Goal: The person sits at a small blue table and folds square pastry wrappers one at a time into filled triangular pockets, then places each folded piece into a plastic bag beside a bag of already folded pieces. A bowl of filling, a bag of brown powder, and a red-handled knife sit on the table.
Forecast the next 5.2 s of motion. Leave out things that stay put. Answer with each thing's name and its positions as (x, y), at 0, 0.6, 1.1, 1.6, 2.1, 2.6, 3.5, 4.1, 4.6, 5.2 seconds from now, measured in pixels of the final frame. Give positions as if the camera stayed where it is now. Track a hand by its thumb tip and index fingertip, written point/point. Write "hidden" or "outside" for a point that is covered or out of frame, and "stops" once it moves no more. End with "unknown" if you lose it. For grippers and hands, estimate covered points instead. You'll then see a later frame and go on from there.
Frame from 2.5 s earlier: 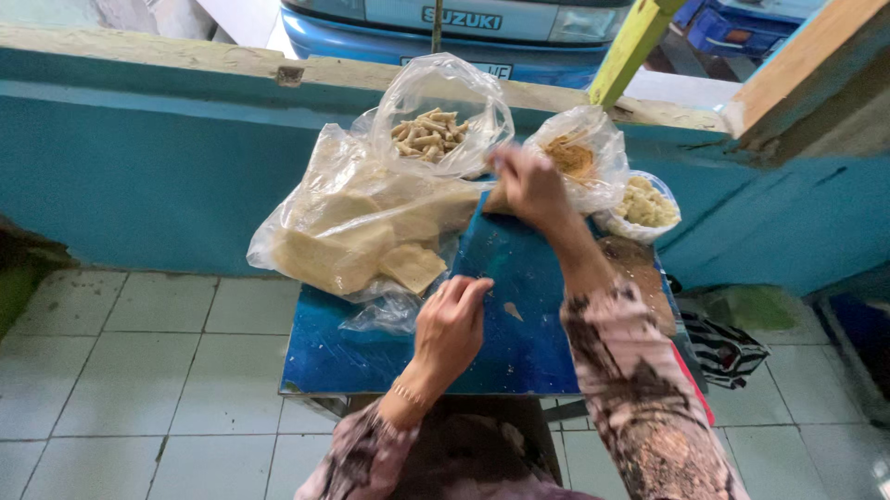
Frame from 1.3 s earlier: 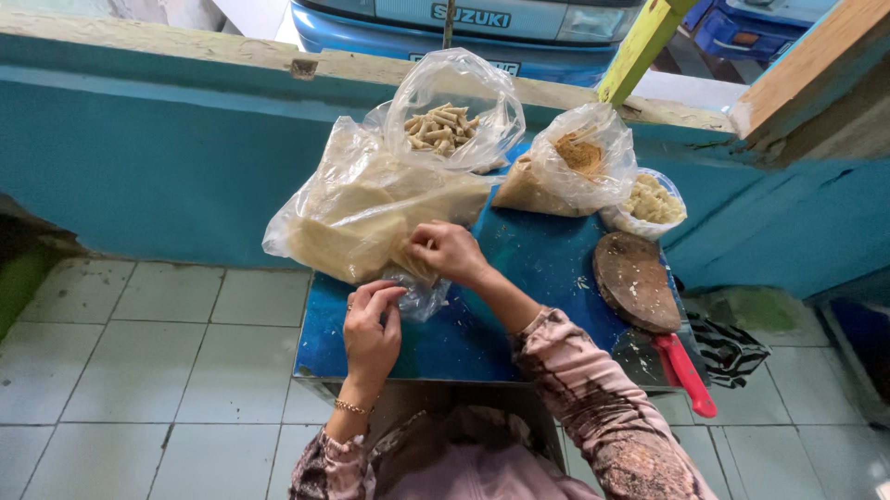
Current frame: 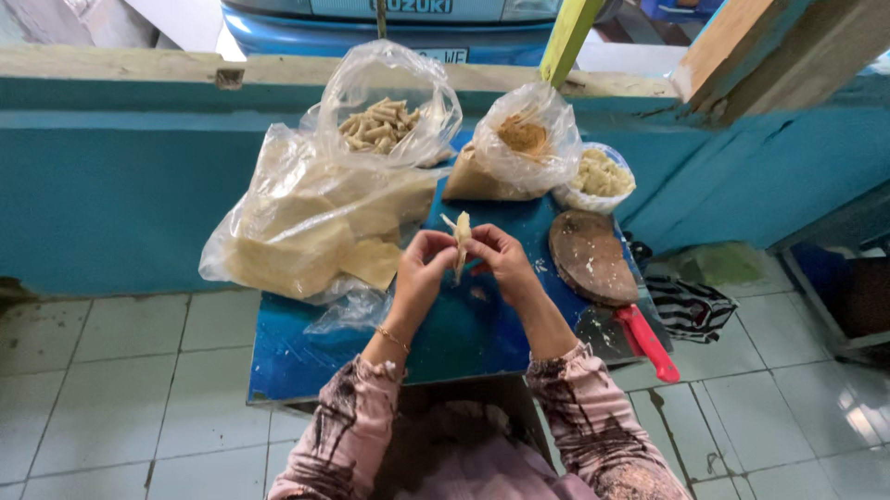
small stack of pastry wrappers: (460, 242) (463, 238) (535, 220) (457, 233) (456, 238) (453, 246) (417, 256) (453, 286) (466, 298) (441, 302)
left hand: (456, 249)/(453, 242) (446, 247)/(442, 242) (462, 261)/(450, 241) (448, 233)/(454, 225) (455, 241)/(455, 226) (458, 248)/(449, 236) (414, 254)/(407, 242) (445, 285)/(446, 273) (456, 303)/(458, 285) (432, 300)/(430, 289)
right hand: (470, 243)/(466, 241) (486, 233)/(485, 224) (556, 210)/(559, 205) (466, 243)/(469, 234) (471, 242)/(471, 239) (475, 240)/(473, 240) (492, 265)/(491, 259) (495, 283)/(485, 270) (478, 295)/(475, 285) (542, 263)/(538, 258)

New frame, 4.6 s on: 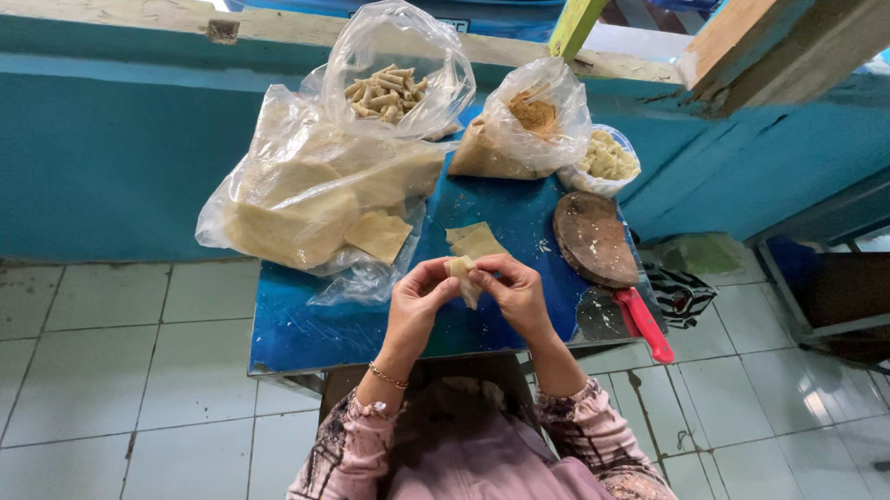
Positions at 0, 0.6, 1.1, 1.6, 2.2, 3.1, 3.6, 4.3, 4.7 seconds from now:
small stack of pastry wrappers: (463, 276) (438, 279) (430, 287) (460, 293) (431, 297) (463, 300) (466, 316) (464, 306) (467, 313)
thin square pastry wrapper: hidden (521, 249) (483, 258) stops
thin square pastry wrapper: hidden hidden hidden hidden (535, 258) (482, 281) stops
left hand: (453, 281)/(455, 263) (428, 277)/(427, 266) (420, 284)/(419, 272) (454, 299)/(458, 283) (423, 294)/(422, 286) (453, 305)/(458, 294) (458, 312)/(458, 305) (463, 320)/(465, 318) (451, 315)/(454, 312)
right hand: (474, 274)/(472, 264) (538, 245)/(534, 239) (478, 279)/(477, 257) (467, 310)/(470, 297) (539, 259)/(537, 252) (470, 319)/(474, 299) (473, 317)/(472, 306) (479, 321)/(477, 312) (487, 314)/(479, 306)

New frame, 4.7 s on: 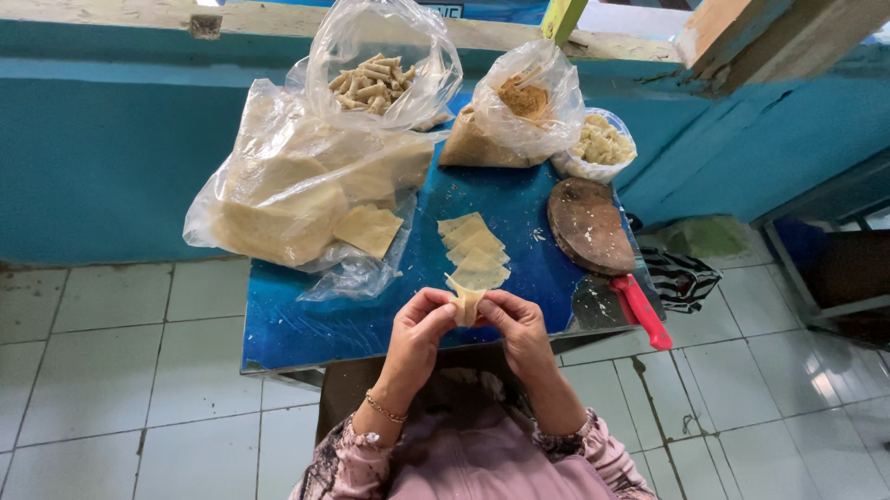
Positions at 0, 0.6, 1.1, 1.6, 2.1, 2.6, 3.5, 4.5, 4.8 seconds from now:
small stack of pastry wrappers: (466, 304) (468, 306) (460, 301) (466, 315) (470, 322) (467, 315) (461, 336) (452, 365) (456, 360)
left hand: (449, 307)/(452, 303) (434, 299)/(434, 295) (447, 308)/(454, 303) (456, 316)/(461, 312) (449, 317)/(452, 316) (413, 318)/(416, 317) (431, 314)/(457, 315) (458, 352)/(457, 343) (456, 354)/(456, 348)
right hand: (486, 304)/(478, 297) (497, 295)/(492, 289) (468, 317)/(468, 302) (475, 311)/(475, 308) (485, 309)/(479, 305) (510, 296)/(502, 290) (472, 334)/(470, 323) (465, 350)/(467, 333) (486, 320)/(480, 319)

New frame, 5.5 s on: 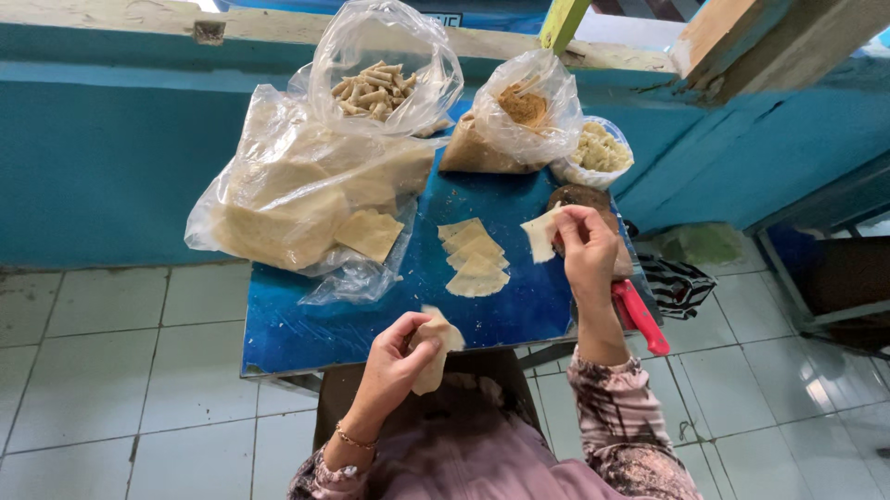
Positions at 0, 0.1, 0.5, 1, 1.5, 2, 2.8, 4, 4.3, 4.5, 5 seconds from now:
small stack of pastry wrappers: (434, 349) (433, 347) (425, 353) (458, 365) (461, 381) (443, 372) (454, 356) (482, 341) (484, 343) (480, 340) (477, 340)
thin square pastry wrapper: (541, 235) (535, 227) (481, 296) (474, 305) stops
thin square pastry wrapper: hidden hidden hidden hidden (490, 355) (478, 330) (478, 323) stops
left hand: (436, 341)/(438, 326) (434, 342)/(439, 327) (426, 343)/(431, 328) (459, 357)/(469, 336) (468, 375)/(477, 362) (454, 360)/(455, 340) (441, 331)/(449, 313) (463, 363)/(450, 345) (461, 338)/(454, 316) (468, 317)/(448, 294) (467, 323)/(447, 305)
right hand: (560, 216)/(558, 213) (547, 226)/(546, 223) (485, 301)/(485, 293) (492, 327)/(468, 319) (499, 337)/(502, 329) (483, 308)/(491, 299) (488, 328)/(476, 316) (495, 310)/(494, 302) (486, 247)/(485, 235) (460, 233)/(455, 215) (455, 263)/(443, 218)

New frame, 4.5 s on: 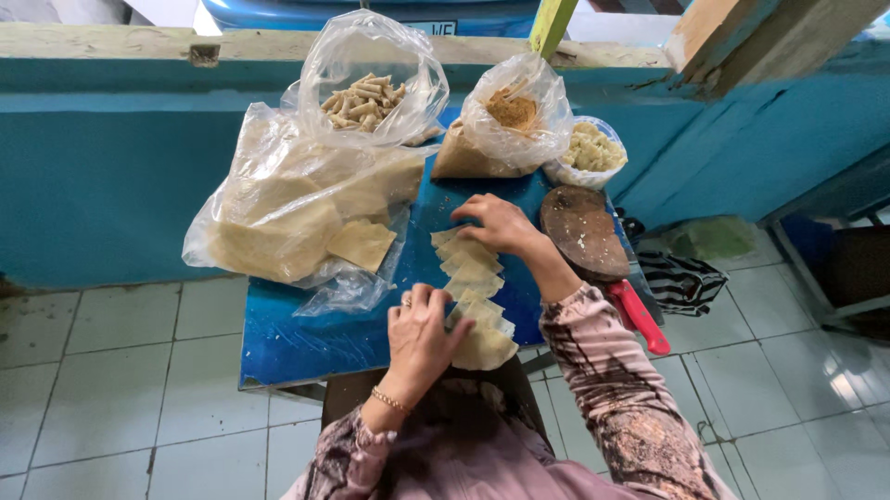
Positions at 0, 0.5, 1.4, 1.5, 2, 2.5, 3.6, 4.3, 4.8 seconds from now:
small stack of pastry wrappers: (483, 344) (481, 344) (472, 308) (469, 298) stops
thin square pastry wrapper: (448, 240) (447, 240) (437, 219) (436, 211) (443, 202) stops
thin square pastry wrapper: (460, 251) (456, 252) (446, 228) (448, 221) stops
thin square pastry wrapper: (470, 267) (470, 267) (470, 267) (470, 267) (451, 245) (455, 236) stops
thin square pastry wrapper: (473, 286) (473, 286) (468, 277) (468, 269) (466, 267) (457, 264) (451, 252) stops
thin square pastry wrapper: (477, 310) (476, 310) (474, 287) (471, 279) (471, 276) (469, 277) (461, 268) stops
thin square pastry wrapper: (485, 326) (484, 326) (477, 295) (474, 287) (474, 284) (474, 285) (468, 279) stops
left hand: (470, 321)/(449, 299) (470, 327)/(449, 310) (456, 286)/(452, 285) (452, 279)/(450, 277) (452, 289)/(445, 278) (458, 309)/(456, 301) (438, 258)/(433, 251) (432, 278)/(433, 271) (441, 288)/(441, 285)
right hand: (461, 237)/(455, 220) (457, 268)/(444, 223) (437, 230)/(437, 206) (436, 227)/(434, 201) (444, 245)/(465, 240) (462, 255)/(466, 247) (460, 243)/(452, 234) (462, 257)/(467, 252) (550, 183)/(561, 163)

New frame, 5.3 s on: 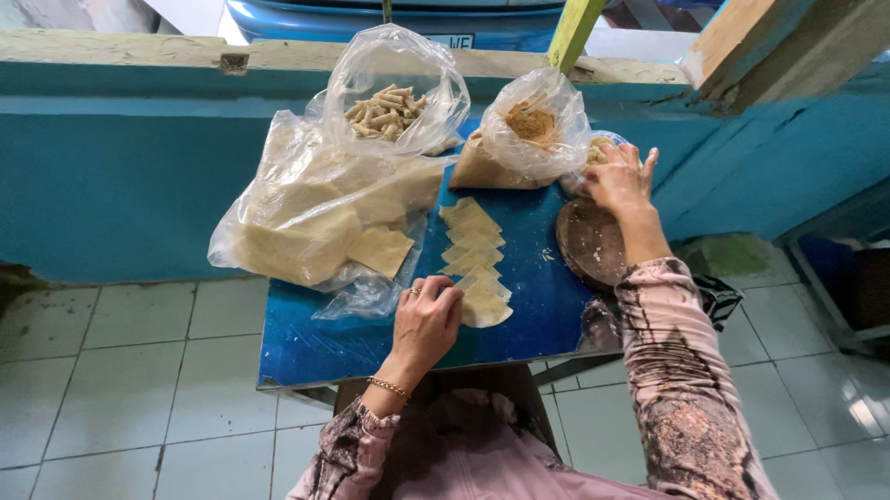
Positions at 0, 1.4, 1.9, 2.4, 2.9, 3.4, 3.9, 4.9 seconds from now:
pinch of pale filling: hidden hidden (594, 177) (550, 203) hidden hidden hidden hidden
left hand: (459, 299)/(457, 297) (452, 304)/(453, 297) (455, 302)/(453, 297) (457, 305)/(458, 298) (464, 304)/(465, 296) (463, 304)/(466, 297) (455, 273)/(462, 254) (450, 249)/(458, 241)
right hand: (583, 184)/(583, 175) (600, 183)/(595, 168) (600, 190)/(594, 175) (576, 211)/(559, 206) (502, 294)/(469, 277) (503, 257)/(468, 248) (501, 243)/(465, 236) (545, 176)/(546, 152)

